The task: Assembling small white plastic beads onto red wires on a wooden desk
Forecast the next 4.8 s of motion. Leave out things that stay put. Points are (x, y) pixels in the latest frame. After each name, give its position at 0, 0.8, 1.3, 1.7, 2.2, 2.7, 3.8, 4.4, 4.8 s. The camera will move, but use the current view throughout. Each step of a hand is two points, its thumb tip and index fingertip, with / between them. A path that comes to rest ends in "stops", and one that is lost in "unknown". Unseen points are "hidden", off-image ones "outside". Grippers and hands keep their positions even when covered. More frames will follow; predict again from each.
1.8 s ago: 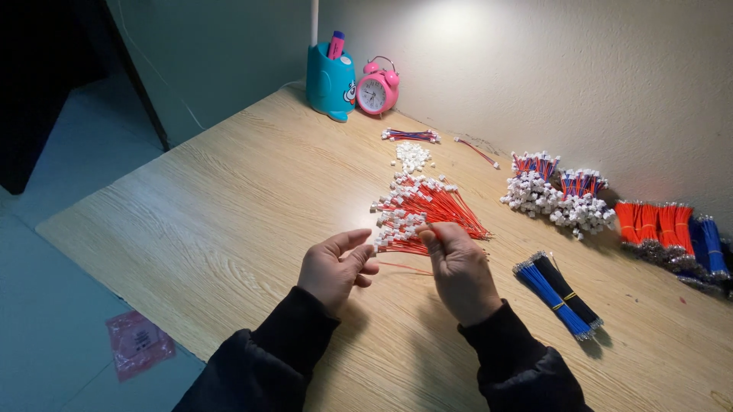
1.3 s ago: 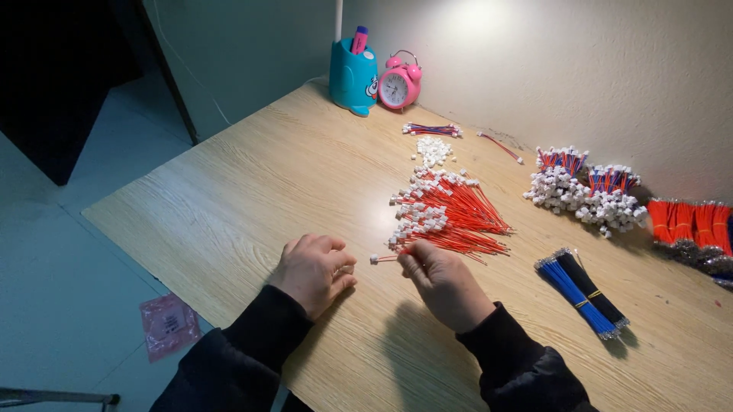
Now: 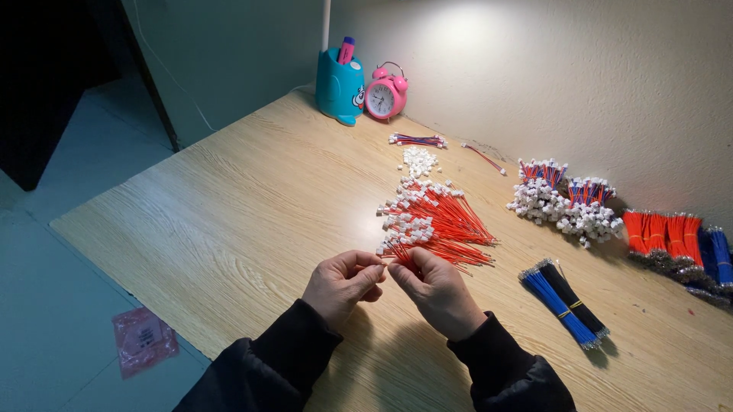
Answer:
bunch of red wires: (404, 259) (406, 264) (399, 265) (394, 268) (420, 246) (396, 264) (393, 268) (406, 259) (406, 262)
white plastic bead: hidden hidden hidden hidden hidden hidden (324, 281) (373, 268) (367, 264)
left hand: (383, 268)/(385, 267) (371, 261)/(379, 259) (371, 262)/(380, 261) (375, 264)/(382, 263) (378, 258)/(385, 258) (387, 261)/(389, 263) (339, 290)/(326, 267) (367, 268)/(369, 257) (360, 263)/(367, 255)
right hand: (390, 268)/(398, 277) (395, 274)/(399, 278) (392, 277)/(396, 276) (386, 278)/(389, 279) (412, 251)/(415, 264) (390, 275)/(394, 288) (380, 276)/(379, 282) (390, 267)/(399, 279) (389, 269)/(399, 285)

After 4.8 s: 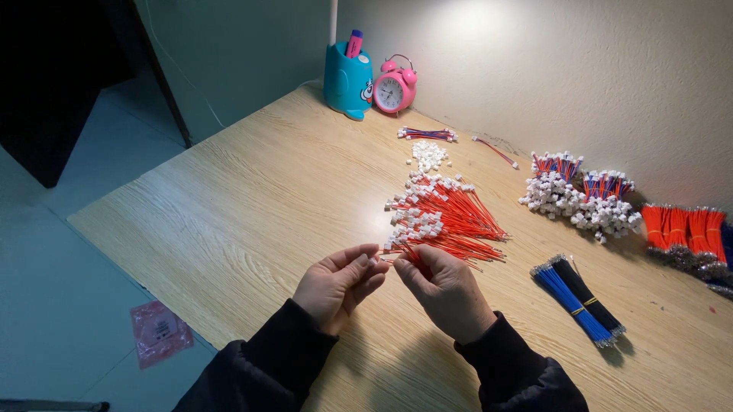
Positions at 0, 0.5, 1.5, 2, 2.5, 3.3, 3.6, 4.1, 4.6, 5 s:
bunch of red wires: (413, 256) (408, 260) (399, 265) (430, 239) (407, 248) (408, 266) (406, 266) (401, 269) stops
white plastic bead: hidden hidden hidden (325, 276) hidden hidden (354, 273) (367, 276) stops
left hand: (368, 257)/(375, 249) (368, 267)/(366, 249) (378, 270)/(372, 255) (313, 249)/(317, 236) (341, 282)/(332, 274) (347, 276)/(339, 277) (355, 277)/(354, 273) (373, 288)/(369, 272) stops
right hand: (396, 264)/(407, 279) (393, 267)/(408, 284) (388, 270)/(392, 275) (426, 243)/(419, 244) (404, 257)/(407, 260) (387, 273)/(393, 281) (387, 272)/(391, 282) (388, 278)/(406, 295) stops

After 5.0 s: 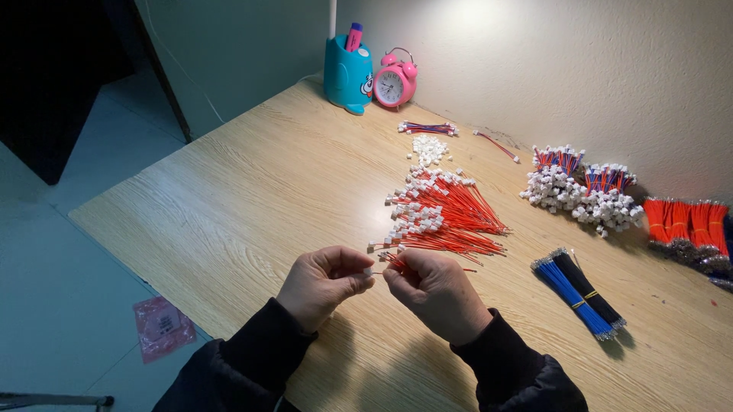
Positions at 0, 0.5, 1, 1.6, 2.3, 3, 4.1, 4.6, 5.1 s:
bunch of red wires: (397, 263) (395, 265) (413, 247) (401, 252) (400, 260) (401, 261) (398, 267) (437, 231) (405, 247)
white plastic bead: (368, 272) (375, 272) (383, 257) (383, 257) (383, 257) (383, 257) (383, 257) hidden hidden
white plastic bead: (319, 282) (319, 282) (319, 282) (335, 315) (372, 268) (369, 270) (381, 273) (385, 274) (389, 275)
red wire: (378, 274) (388, 266) (397, 258) hidden hidden hidden hidden hidden hidden
red wire: hidden hidden hidden hidden (380, 271) (380, 271) hidden (409, 267) (399, 275)
left hand: (374, 282)/(372, 266) (377, 280)/(375, 268) (345, 259)/(349, 233) (334, 316)/(336, 310) (367, 266)/(370, 262) (364, 264)/(377, 262) (376, 268)/(385, 269) (383, 257)/(388, 254) (304, 267)/(304, 246)
right hand: (386, 271)/(409, 286) (384, 271)/(409, 287) (410, 250)/(405, 253) (394, 263)/(395, 263) (385, 273)/(393, 279) (389, 274)/(399, 283) (392, 276)/(405, 287) (436, 225)/(427, 222) (404, 257)/(400, 253)

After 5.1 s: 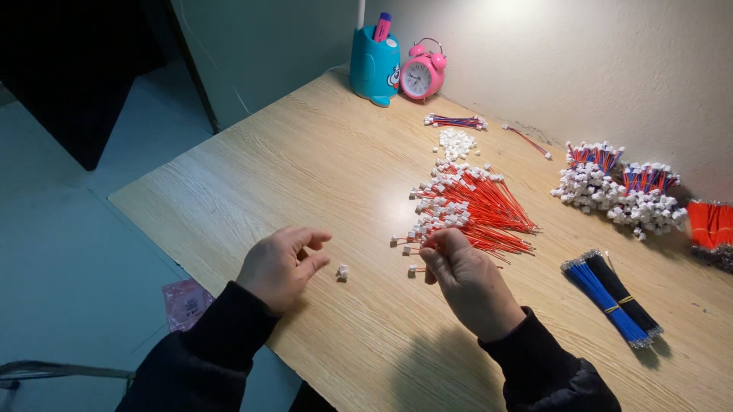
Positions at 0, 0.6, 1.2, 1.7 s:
white plastic bead: (342, 272) (353, 275) (401, 258) (394, 260)
left hand: (328, 258)/(329, 237) (356, 274)/(354, 271) (405, 269)/(399, 258) (390, 259)/(394, 250)
right hand: (429, 253)/(424, 248) (430, 255)/(435, 260) (416, 261)/(426, 271) (415, 264)/(421, 273)

